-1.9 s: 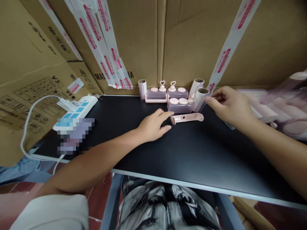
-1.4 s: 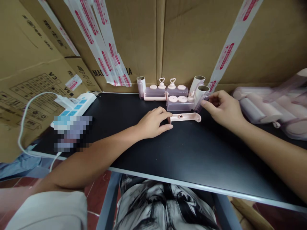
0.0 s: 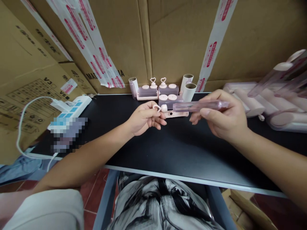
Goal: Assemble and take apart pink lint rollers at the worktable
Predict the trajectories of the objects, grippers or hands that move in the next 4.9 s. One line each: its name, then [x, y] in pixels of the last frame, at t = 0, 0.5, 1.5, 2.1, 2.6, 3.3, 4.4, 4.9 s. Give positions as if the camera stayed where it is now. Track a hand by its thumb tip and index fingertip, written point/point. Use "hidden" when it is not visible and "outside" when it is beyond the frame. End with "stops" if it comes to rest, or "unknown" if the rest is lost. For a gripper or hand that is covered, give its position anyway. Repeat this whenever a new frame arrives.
translucent purple handle: [201, 106] [182, 123] [177, 132] [162, 129] [160, 128] stops
pink heart-loop cap: [161, 108] [159, 119] [161, 129] [148, 127] [144, 129] stops
white adhesive roll: [189, 93] [189, 93] [189, 93] [189, 93] [188, 95] [190, 100] [168, 94] [143, 102]
round pink end plug: [164, 97] [164, 97] [164, 97] [164, 97] [164, 97] [182, 94] [162, 78] hidden
left hand: [162, 116]/[156, 111] [163, 129]/[165, 118] [179, 141]/[174, 131] [153, 136]/[153, 131] [157, 104]/[156, 102] [181, 101]/[181, 91] [170, 89]/[164, 81] [137, 93]/[139, 95]
right hand: [198, 110]/[204, 106] [184, 129]/[180, 124] [175, 137]/[182, 136] [178, 124]/[179, 124] [187, 101]/[194, 84] [186, 107]/[189, 96] unknown

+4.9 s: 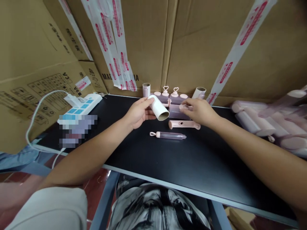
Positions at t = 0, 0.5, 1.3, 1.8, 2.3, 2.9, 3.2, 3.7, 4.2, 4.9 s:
pink roller bracket: [185, 125] [185, 125] [185, 125] [185, 125] [184, 125] [196, 113] [196, 113] [195, 118] [204, 123] [182, 149]
white adhesive roll: [158, 108] [165, 110] [170, 121] [179, 113] [213, 111] [212, 128] [210, 130] [200, 134] [203, 139] [193, 146]
round pink end plug: [184, 107] [171, 119] [172, 134] [180, 128] [233, 113] hidden hidden hidden [214, 139] hidden
left hand: [154, 98]/[155, 101] [161, 101]/[162, 106] [168, 108]/[170, 110] [166, 106]/[173, 102] [167, 127]/[173, 124] [179, 138]/[181, 138] [180, 141]/[186, 137] [180, 141]/[198, 135] [188, 145]/[196, 112] [192, 157]/[182, 145]
right hand: [181, 109]/[181, 107] [173, 125]/[169, 122] [169, 141]/[175, 100] [180, 136]/[184, 96] [230, 114]/[218, 93] [233, 113]/[199, 122] [235, 115]/[196, 124] [225, 121]/[184, 127] [213, 135]/[191, 132] [180, 157]/[182, 131]

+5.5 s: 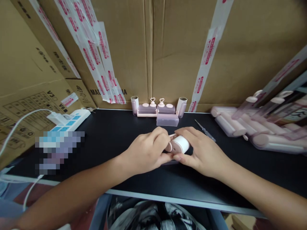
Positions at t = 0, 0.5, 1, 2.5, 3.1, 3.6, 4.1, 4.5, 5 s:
pink roller bracket: [169, 146] [165, 144] [162, 140] [192, 131] [186, 134] [183, 139] [182, 141] [180, 142] [175, 142]
translucent purple handle: [172, 162] [172, 162] [172, 162] [165, 139] [166, 140] [166, 143] [164, 144] stops
white adhesive roll: [180, 144] [177, 141] [180, 145] [203, 130] [198, 134] [195, 137] [195, 138] [193, 139] [187, 140]
left hand: [177, 154]/[169, 147] [169, 150]/[175, 135] [172, 149]/[170, 131] [164, 146]/[165, 136] [166, 146]/[167, 142] [166, 147]/[162, 152] stops
right hand: [173, 158]/[174, 137] [174, 150]/[174, 132] [179, 155]/[174, 136] [199, 135]/[188, 128] [195, 140]/[185, 124] [188, 143]/[184, 132] [186, 144]/[185, 135] [183, 145]/[184, 136] [179, 145]/[181, 137]

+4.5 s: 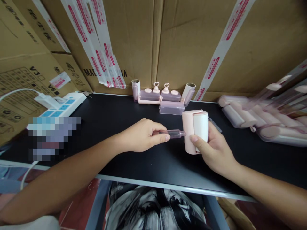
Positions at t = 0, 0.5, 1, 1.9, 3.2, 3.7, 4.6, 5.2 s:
pink roller bracket: [189, 132] [183, 132] [182, 104] [178, 100] [185, 122] [186, 122] [184, 120] [240, 117]
translucent purple handle: [170, 134] [169, 133] [173, 116] [164, 112] [174, 127] [175, 126] [175, 126] [278, 111]
white adhesive roll: [201, 129] [194, 129] [190, 94] [190, 91] [196, 119] [197, 119] [194, 119] [233, 127]
translucent purple roller cover: [172, 108] [172, 108] [172, 108] hidden [205, 116] [206, 117] [195, 118] [231, 129]
left hand: [169, 138]/[163, 142] [170, 137]/[164, 140] [173, 123]/[170, 124] [163, 116]/[166, 114] [168, 130]/[170, 129] [168, 129]/[169, 127] [169, 129]/[170, 129] [179, 135]/[179, 136]
right hand: [190, 135]/[190, 125] [185, 134]/[187, 127] [194, 134]/[186, 117] [186, 109]/[185, 98] [203, 126]/[203, 106] [206, 124]/[205, 104] [191, 132]/[194, 106] [243, 133]/[248, 124]

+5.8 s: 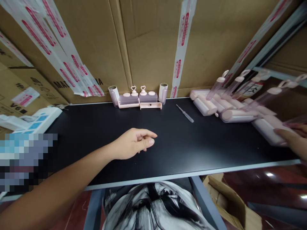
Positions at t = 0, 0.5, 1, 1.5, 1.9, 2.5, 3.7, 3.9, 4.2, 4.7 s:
pink roller bracket: [233, 117] [285, 129] hidden hidden hidden hidden hidden hidden hidden hidden
translucent purple handle: [251, 108] [302, 120] hidden hidden hidden hidden hidden hidden hidden hidden
white adhesive roll: [228, 124] [275, 134] hidden hidden hidden hidden hidden hidden hidden hidden
translucent purple roller cover: [226, 125] [273, 135] hidden hidden hidden hidden hidden hidden hidden hidden
translucent purple handle: [164, 95] [164, 95] [164, 95] [164, 96] [166, 93] [128, 114] [146, 137] [147, 141] [148, 141] [142, 126]
pink heart-loop cap: [143, 91] [143, 91] [143, 91] [143, 91] [143, 91] [142, 93] [156, 135] [156, 139] [156, 139] [152, 121]
left hand: [156, 142]/[157, 139] [156, 144]/[157, 141] [156, 145]/[158, 141] [150, 141]/[152, 137] [149, 137]/[150, 134] [136, 116]/[135, 115] [150, 142]/[148, 137] [151, 146]/[147, 140] [152, 147]/[145, 140] [146, 131]/[145, 120]

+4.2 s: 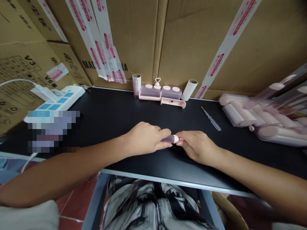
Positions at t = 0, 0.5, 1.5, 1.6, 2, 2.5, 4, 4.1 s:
translucent purple handle: [167, 139] [163, 121] [162, 123] [160, 122] [158, 120] [155, 118] [157, 120] [157, 120]
pink heart-loop cap: [177, 139] [175, 119] hidden hidden hidden hidden hidden hidden
pink roller bracket: [173, 102] [173, 102] [176, 107] [177, 111] [182, 117] [180, 117] stops
white adhesive roll: [189, 90] [189, 90] [189, 90] [189, 90] [189, 90] [189, 90] [156, 105] [157, 105]
left hand: [170, 145]/[162, 137] [166, 127]/[166, 115] [165, 129]/[161, 127] [164, 128]/[161, 126] [159, 126]/[158, 123] [152, 121]/[155, 117] [162, 113]/[157, 101] [161, 114]/[158, 101]
right hand: [180, 140]/[178, 145] [176, 116]/[177, 125] [184, 112]/[182, 108] [186, 111]/[183, 109] [181, 118]/[180, 104] [179, 116]/[178, 106] [174, 92]/[173, 90] [173, 92]/[173, 90]

